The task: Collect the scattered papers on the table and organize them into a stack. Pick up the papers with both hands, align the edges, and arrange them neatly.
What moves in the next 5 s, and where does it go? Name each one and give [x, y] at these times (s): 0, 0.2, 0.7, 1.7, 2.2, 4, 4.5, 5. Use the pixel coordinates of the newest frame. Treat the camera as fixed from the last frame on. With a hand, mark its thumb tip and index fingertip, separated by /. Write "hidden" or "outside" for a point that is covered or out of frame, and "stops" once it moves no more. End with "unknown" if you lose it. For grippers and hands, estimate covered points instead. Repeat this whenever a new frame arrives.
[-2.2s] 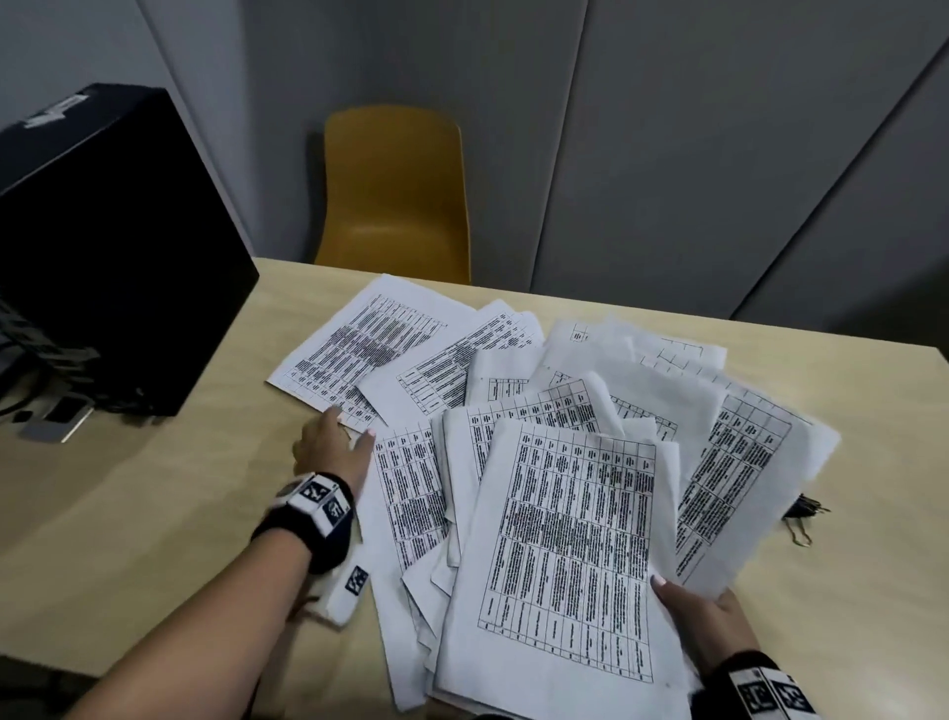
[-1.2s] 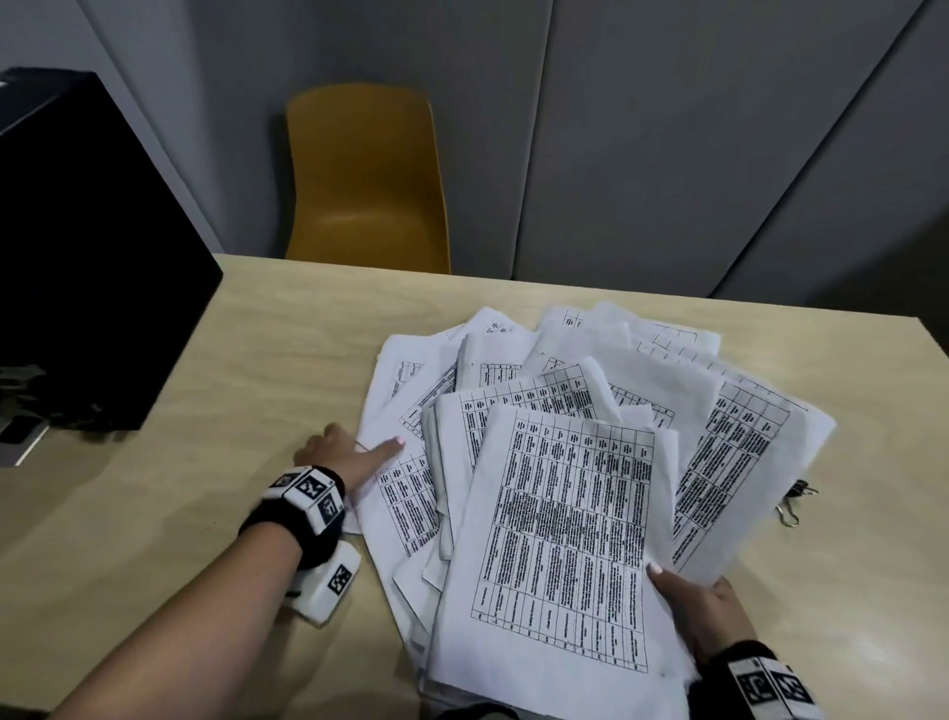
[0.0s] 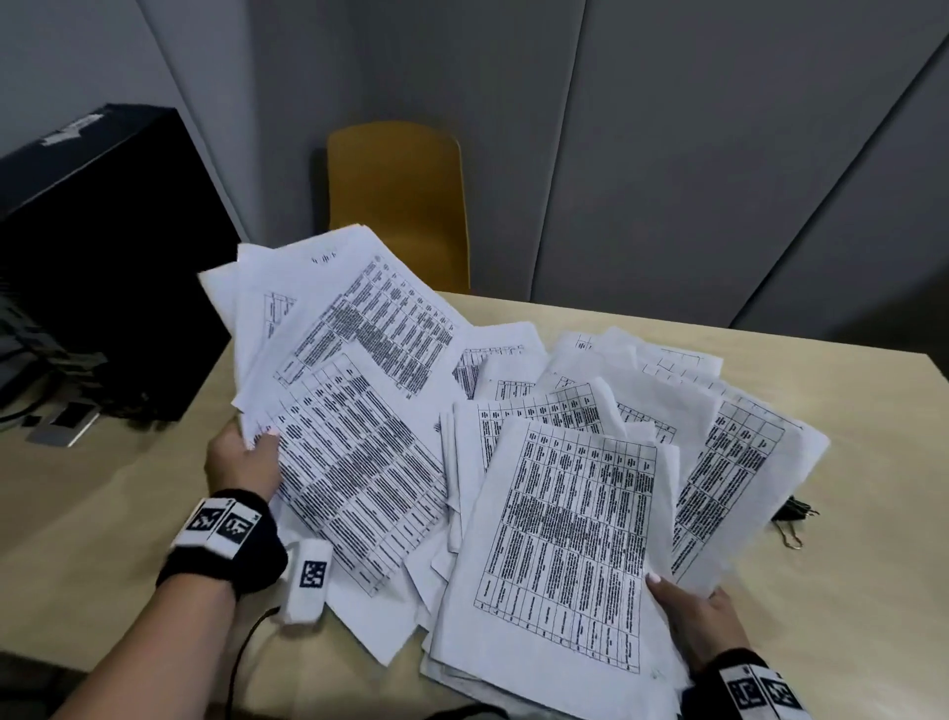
stack of printed white papers: [549, 497] [542, 491] [516, 454] [573, 495] [567, 487] [565, 283] [557, 343] [573, 273]
left hand: [269, 433]/[267, 418] [214, 385]/[206, 366] [371, 382]/[375, 365] [424, 426]/[377, 404] [404, 486]/[418, 469] [440, 381]/[413, 387] unknown
right hand: [653, 573]/[673, 567] [625, 563]/[677, 567] [637, 570]/[654, 563] [632, 583]/[662, 578] [649, 581]/[672, 583] [666, 454]/[629, 447] [660, 444]/[631, 409] [652, 402]/[648, 410]

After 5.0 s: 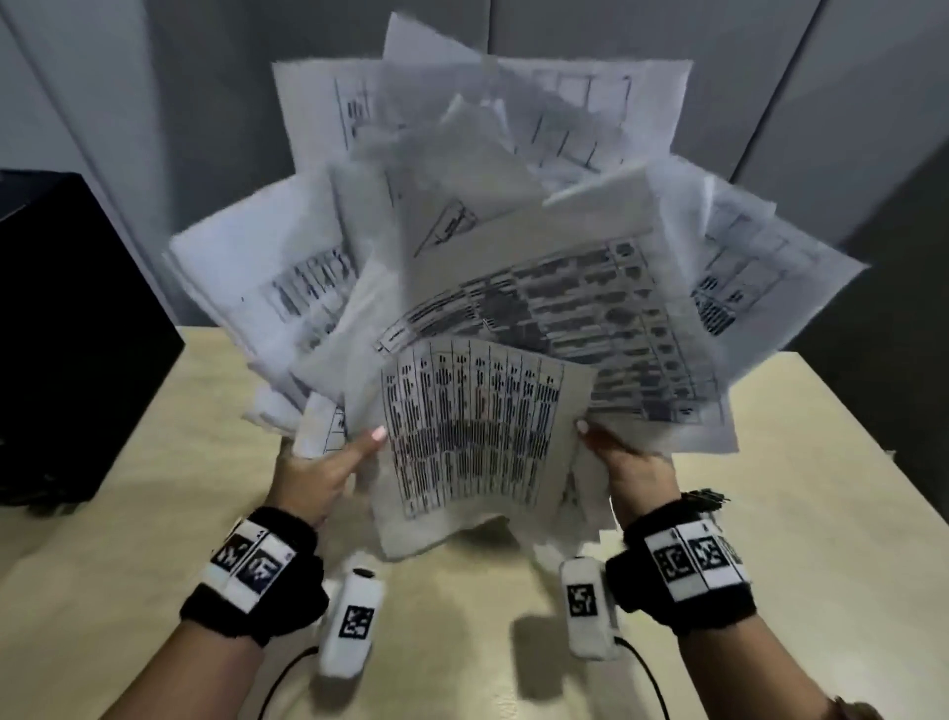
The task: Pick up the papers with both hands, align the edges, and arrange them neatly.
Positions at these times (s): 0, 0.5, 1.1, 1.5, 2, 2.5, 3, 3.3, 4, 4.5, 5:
stack of printed white papers: [489, 312] [483, 349] [472, 390] [476, 328] [478, 364] [485, 374] [479, 380] [476, 373] [482, 366] [478, 395] [466, 379]
left hand: [392, 431]/[370, 393] [387, 449]/[373, 410] [392, 466]/[369, 416] [384, 436]/[362, 397] [377, 459]/[360, 400] [315, 417]/[350, 386] [379, 423]/[364, 409] [412, 468]/[394, 407] [382, 433]/[367, 371] [400, 473]/[377, 411] [387, 436]/[368, 409]
right hand: [570, 419]/[572, 428] [571, 447]/[576, 435] [561, 463]/[575, 438] [558, 444]/[573, 411] [570, 445]/[589, 400] [583, 429]/[598, 404] [557, 434]/[581, 421] [548, 452]/[566, 413] [565, 446]/[582, 412] [558, 439]/[562, 413] [543, 446]/[541, 430]

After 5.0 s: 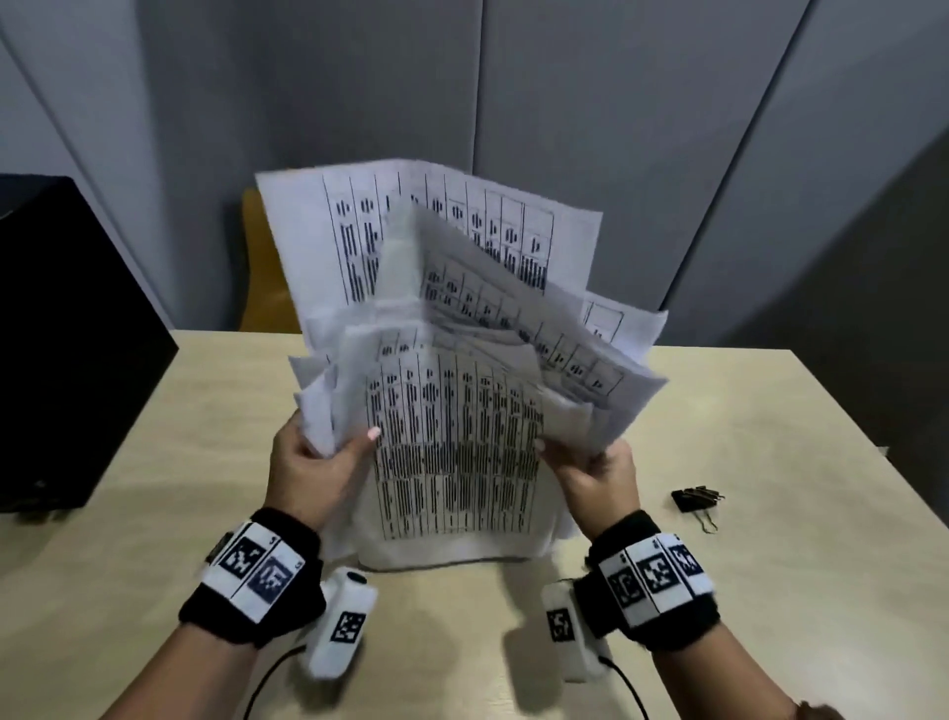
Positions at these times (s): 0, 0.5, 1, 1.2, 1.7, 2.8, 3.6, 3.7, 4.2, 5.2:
stack of printed white papers: [460, 379] [463, 389] [464, 374] [469, 404] [469, 396] [460, 433] [466, 436] [465, 430] [454, 443] [452, 450]
left hand: [382, 436]/[362, 409] [399, 443]/[356, 377] [387, 456]/[373, 442] [397, 484]/[378, 438] [400, 467]/[346, 380] [390, 450]/[371, 418] [390, 471]/[396, 457] [394, 469]/[398, 449] [362, 441]/[348, 389] [372, 468]/[326, 399]
right hand: [537, 445]/[535, 429] [536, 447]/[552, 415] [535, 453]/[543, 431] [532, 470]/[547, 443] [598, 384]/[597, 362] [527, 455]/[542, 429] [529, 477]/[535, 462] [528, 473]/[538, 452] [543, 455]/[575, 385] [534, 433]/[536, 377]

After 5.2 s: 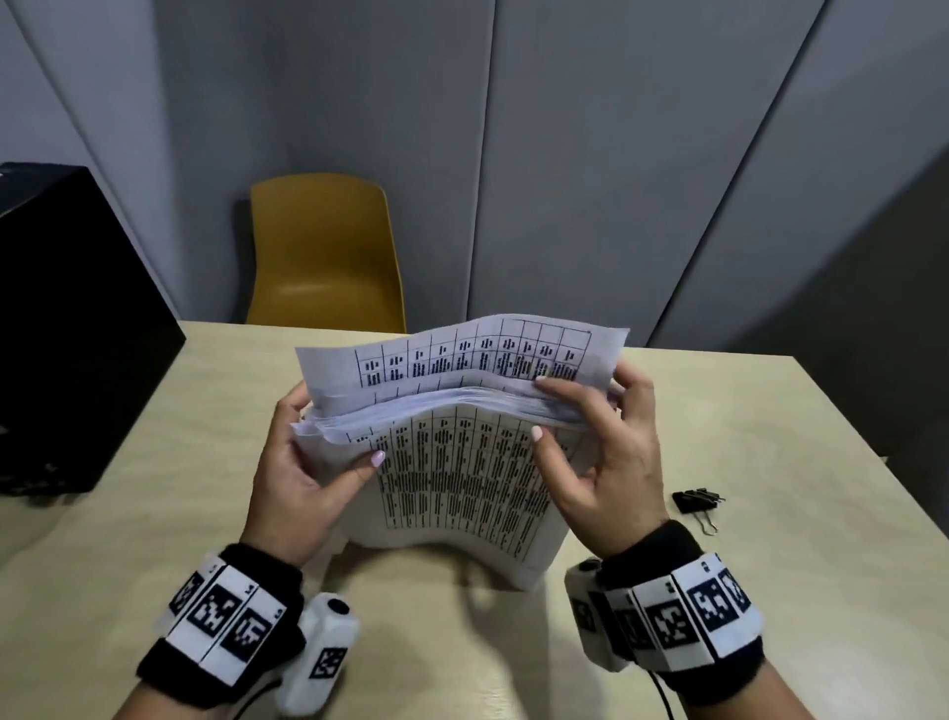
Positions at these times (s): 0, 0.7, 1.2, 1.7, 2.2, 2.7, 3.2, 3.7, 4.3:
stack of printed white papers: [460, 442] [461, 460] [463, 458] [463, 480] [453, 466] [457, 460] [461, 454] [456, 444] [456, 448]
left hand: [380, 459]/[338, 390] [373, 437]/[351, 363] [350, 432]/[348, 363] [397, 465]/[370, 400] [346, 429]/[313, 371] [343, 373]/[329, 369] [355, 376]/[349, 365] [343, 348]/[350, 362] [328, 332]/[353, 351]
right hand: [542, 427]/[545, 373] [544, 441]/[554, 375] [547, 441]/[590, 356] [533, 469]/[560, 415] [568, 442]/[572, 389] [574, 380]/[568, 405] [570, 379]/[560, 406] [522, 410]/[553, 373] [527, 432]/[545, 394]

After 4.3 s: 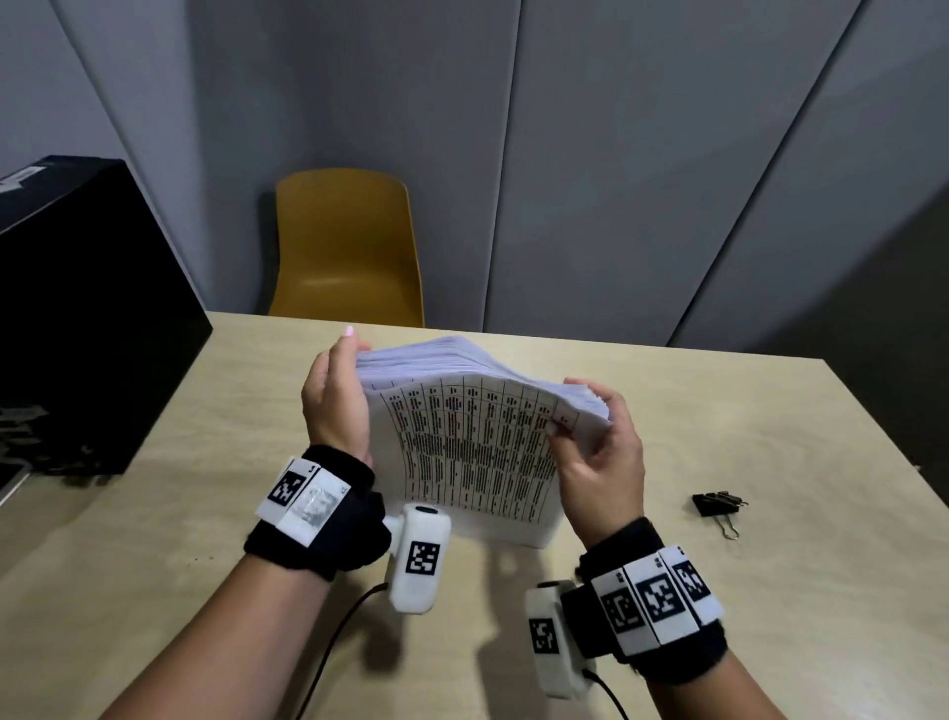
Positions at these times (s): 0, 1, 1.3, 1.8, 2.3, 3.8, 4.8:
stack of printed white papers: [474, 439] [469, 459] [438, 433] [463, 495] [463, 485] [457, 475] [451, 463]
left hand: [351, 321]/[375, 341] [408, 475]/[418, 468] [410, 490]/[406, 475] [383, 496]/[380, 460] [373, 487]/[374, 467] [347, 411]/[338, 453] [356, 451]/[374, 396]
right hand: [546, 426]/[565, 388] [525, 483]/[559, 441] [530, 497]/[529, 471] [557, 512]/[558, 510] [554, 507]/[553, 479] [591, 421]/[592, 441] [574, 463]/[539, 408]

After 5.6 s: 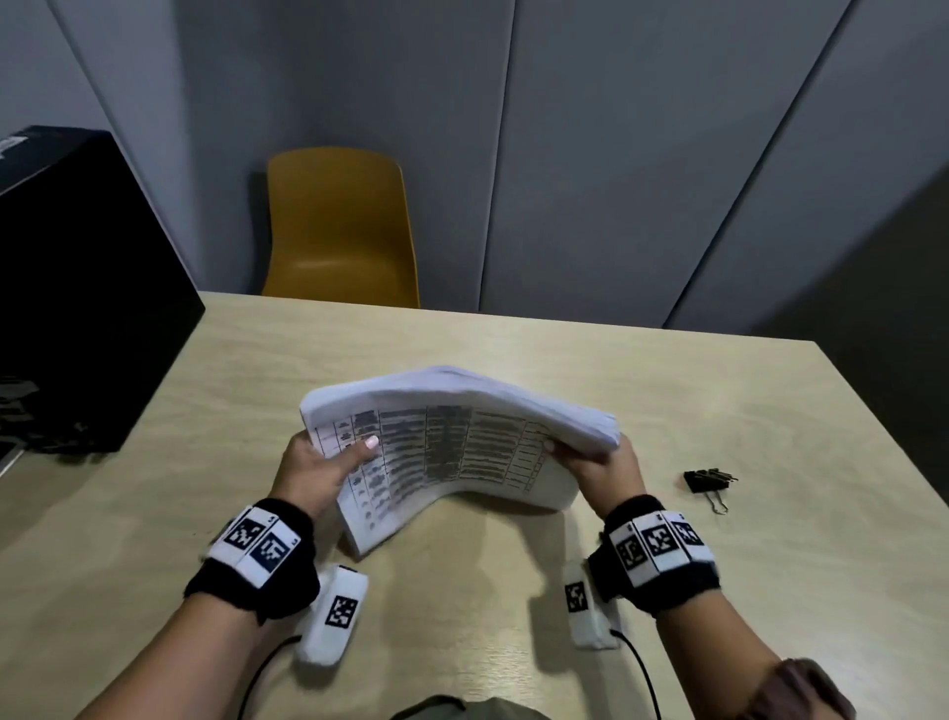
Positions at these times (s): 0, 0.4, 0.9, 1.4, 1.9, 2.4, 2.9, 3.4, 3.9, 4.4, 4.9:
stack of printed white papers: [452, 442] [455, 439] [452, 438] [454, 428] [464, 434] [466, 394] [478, 434] [487, 443] [487, 430] [485, 431] [484, 442]
left hand: [378, 444]/[369, 435] [371, 448]/[362, 434] [323, 356]/[332, 402] [359, 396]/[348, 381] [380, 445]/[376, 431] [419, 466]/[422, 472] [393, 447]/[391, 389] [417, 422]/[400, 381] [386, 370]/[383, 301] [379, 366]/[410, 339] [415, 408]/[377, 321]
right hand: [545, 450]/[550, 426] [544, 466]/[555, 441] [588, 376]/[577, 405] [609, 372]/[586, 376] [556, 457]/[558, 437] [544, 422]/[558, 405] [542, 437]/[545, 442] [551, 429]/[570, 403] [587, 376]/[609, 316] [600, 382]/[583, 344] [578, 404]/[613, 337]

